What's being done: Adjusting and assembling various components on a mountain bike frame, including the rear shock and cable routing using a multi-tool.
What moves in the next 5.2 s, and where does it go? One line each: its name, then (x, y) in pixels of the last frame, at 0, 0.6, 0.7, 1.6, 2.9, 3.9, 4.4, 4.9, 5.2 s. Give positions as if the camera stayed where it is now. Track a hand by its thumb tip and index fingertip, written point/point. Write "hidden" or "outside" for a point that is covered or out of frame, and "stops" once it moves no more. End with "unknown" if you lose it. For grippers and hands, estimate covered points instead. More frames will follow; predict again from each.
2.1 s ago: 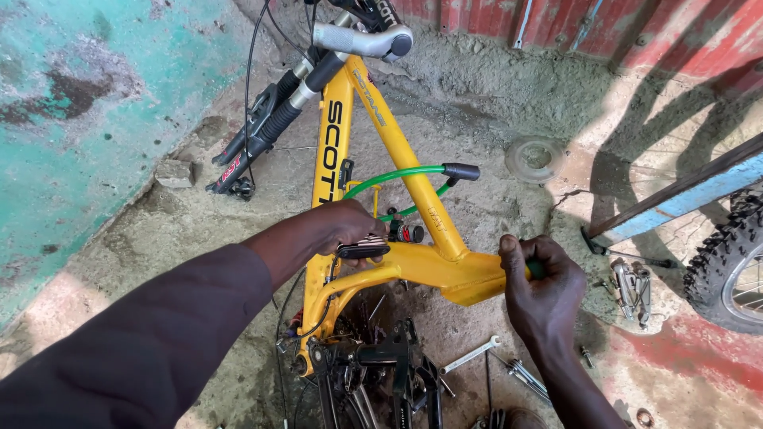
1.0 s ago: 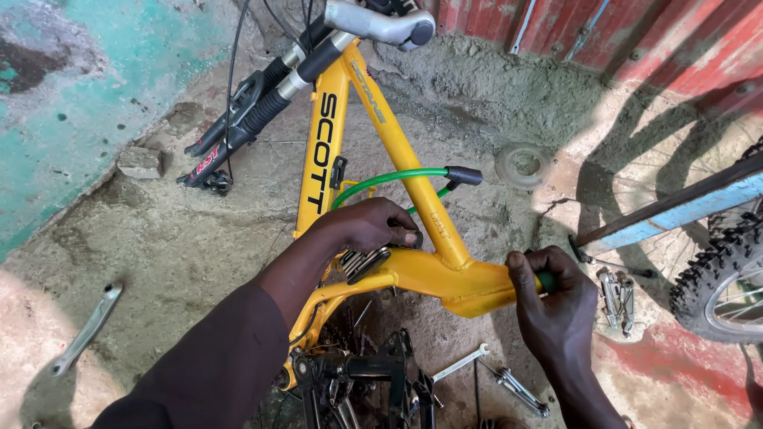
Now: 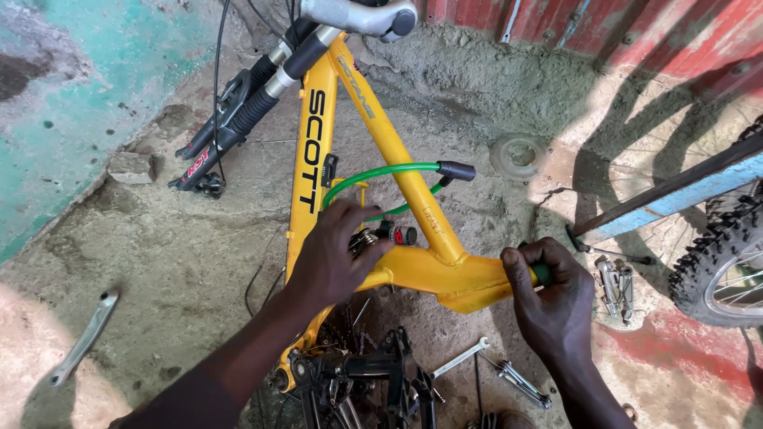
black folding multi-tool: (362, 243) (377, 250) (375, 249) (353, 242) (376, 239) (347, 238) (341, 248) (336, 258) (372, 244)
left hand: (390, 239)/(381, 215) (352, 251)/(368, 224) (360, 247)/(365, 236) (386, 231)/(363, 236) (383, 258)/(373, 217) (389, 232)/(372, 253) (365, 228)/(369, 221) (376, 251)/(371, 267) (384, 263)/(360, 263)

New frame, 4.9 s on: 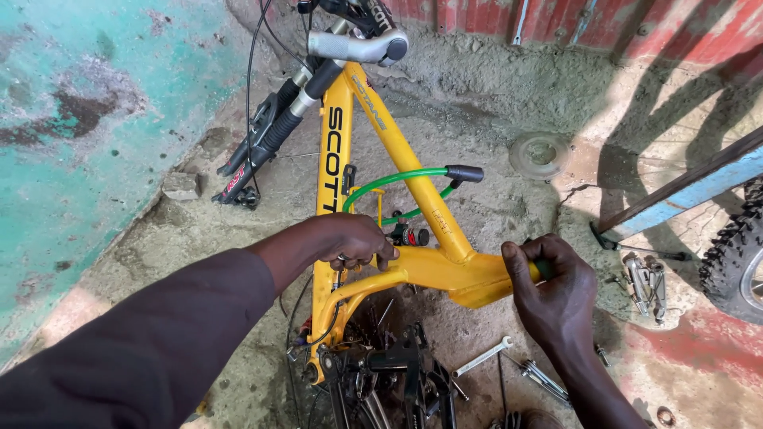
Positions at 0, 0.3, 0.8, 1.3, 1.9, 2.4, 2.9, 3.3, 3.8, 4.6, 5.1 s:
black folding multi-tool: (349, 259) (382, 245) (375, 260) (368, 275) (371, 285) (372, 261) (363, 263) (365, 265) (364, 250) (350, 257) (347, 262)
yellow Scott bike frame: (427, 267) (423, 266) (423, 266) (424, 268) (425, 268) (413, 268) (414, 268) (414, 270) (411, 267) (386, 276) (385, 278)
left hand: (385, 252)/(382, 266) (392, 262)/(372, 263) (401, 252)/(381, 220) (417, 240)/(421, 231) (410, 237)/(400, 206) (389, 275)/(356, 243) (379, 276)/(368, 252) (380, 280)/(379, 263) (377, 267)/(381, 261) (362, 275)/(360, 280) (353, 280)/(353, 267)
right hand: (508, 240)/(515, 268) (507, 240)/(514, 268) (505, 247)/(512, 268) (505, 240)/(511, 269) (504, 249)/(512, 267) (562, 265)/(537, 241) (555, 270)/(517, 252) (545, 274)/(524, 248) (473, 319)/(444, 302) (382, 301)/(380, 293) (365, 332)/(371, 291)

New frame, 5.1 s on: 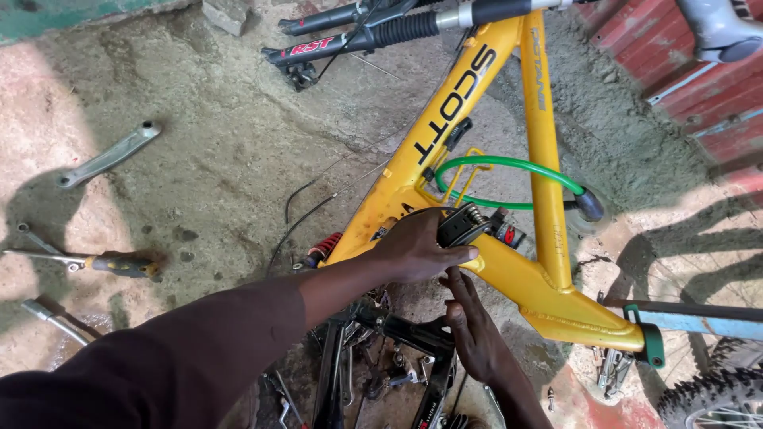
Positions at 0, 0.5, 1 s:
left hand: (476, 252)/(455, 232) (440, 252)/(431, 236) (459, 282)/(473, 273)
right hand: (453, 308)/(452, 264) (536, 320)/(522, 297) (588, 339)/(562, 304)

